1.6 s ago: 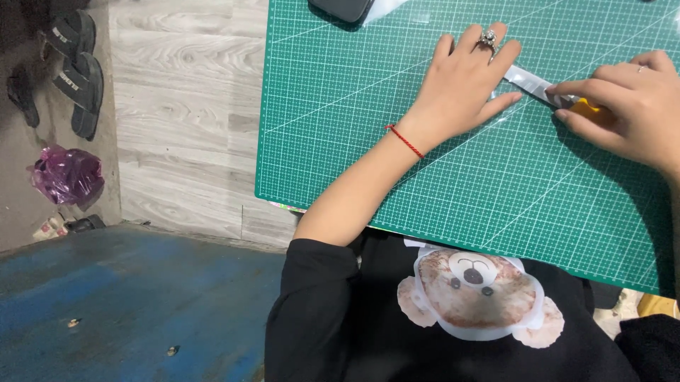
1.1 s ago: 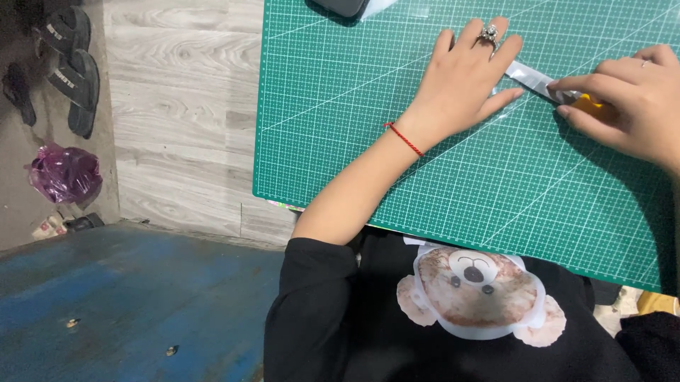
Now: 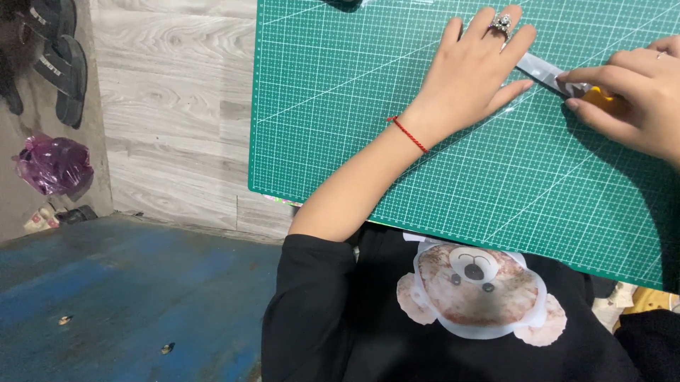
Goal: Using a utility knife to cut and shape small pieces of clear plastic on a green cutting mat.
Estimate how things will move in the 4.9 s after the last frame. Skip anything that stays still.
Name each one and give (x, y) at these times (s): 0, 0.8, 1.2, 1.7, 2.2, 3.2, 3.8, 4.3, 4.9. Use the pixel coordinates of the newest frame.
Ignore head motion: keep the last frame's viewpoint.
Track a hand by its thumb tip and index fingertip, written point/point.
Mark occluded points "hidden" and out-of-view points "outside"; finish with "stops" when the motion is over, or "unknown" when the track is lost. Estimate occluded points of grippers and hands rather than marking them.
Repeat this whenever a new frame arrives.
yellow utility knife: (579, 89) (578, 89) (585, 87) (590, 87) (595, 87) (593, 82) (605, 80) (619, 78) (626, 75)
right hand: (570, 101)/(566, 78) (570, 101)/(566, 78) (580, 99)/(572, 79) (580, 98)/(576, 75) (586, 98)/(582, 75) (585, 93)/(582, 70) (597, 94)/(591, 66) (618, 98)/(611, 66) (623, 95)/(615, 62)

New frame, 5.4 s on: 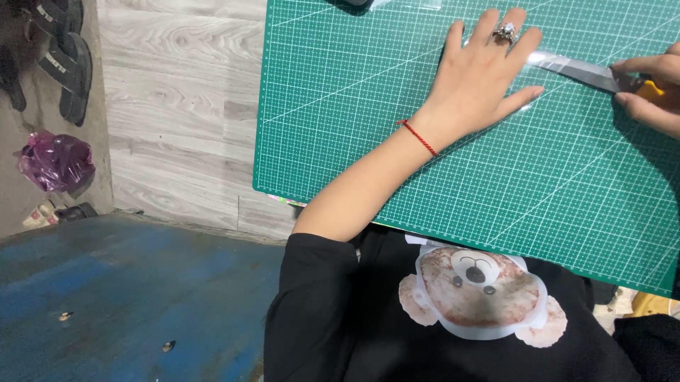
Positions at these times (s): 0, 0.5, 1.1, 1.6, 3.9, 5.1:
right hand: (623, 103)/(621, 66) (624, 100)/(623, 64) (628, 100)/(625, 68) (618, 103)/(619, 63) (606, 98)/(612, 64) (606, 96)/(611, 65)

